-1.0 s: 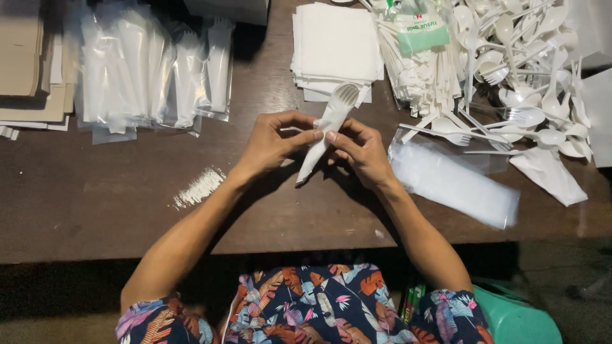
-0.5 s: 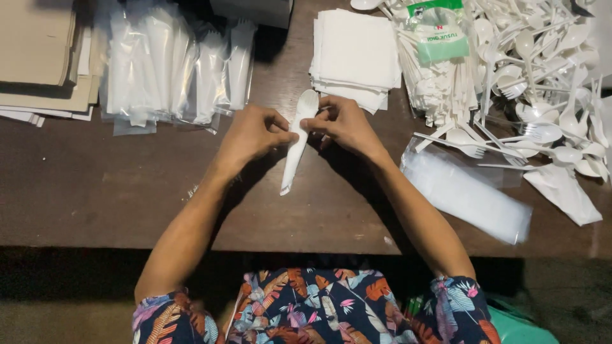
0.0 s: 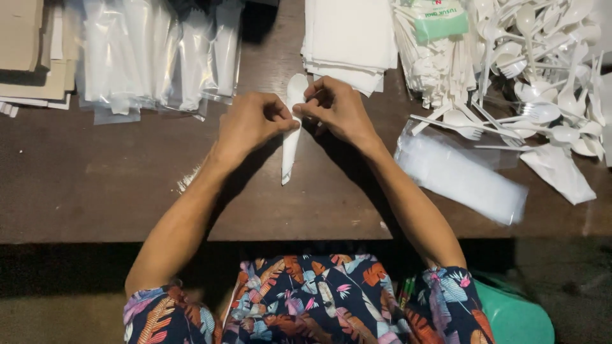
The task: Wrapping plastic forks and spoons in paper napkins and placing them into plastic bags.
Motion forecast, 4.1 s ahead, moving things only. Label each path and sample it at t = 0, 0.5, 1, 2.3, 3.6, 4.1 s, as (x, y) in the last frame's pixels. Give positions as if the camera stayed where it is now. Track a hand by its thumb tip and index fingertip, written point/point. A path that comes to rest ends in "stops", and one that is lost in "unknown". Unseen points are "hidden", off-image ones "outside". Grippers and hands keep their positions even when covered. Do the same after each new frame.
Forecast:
clear plastic bag: hidden hidden (465, 180) (356, 95) (280, 69) (283, 68)
left hand: (290, 121)/(290, 121) (381, 150)/(366, 143) (452, 158)/(455, 143) (373, 91)/(360, 68) (289, 31)/(232, 50) (291, 33)/(291, 29)
right hand: (297, 108)/(306, 98) (450, 153)/(451, 141) (466, 155)/(469, 155) (377, 71)/(389, 74) (301, 126)/(294, 112) (309, 123)/(290, 120)

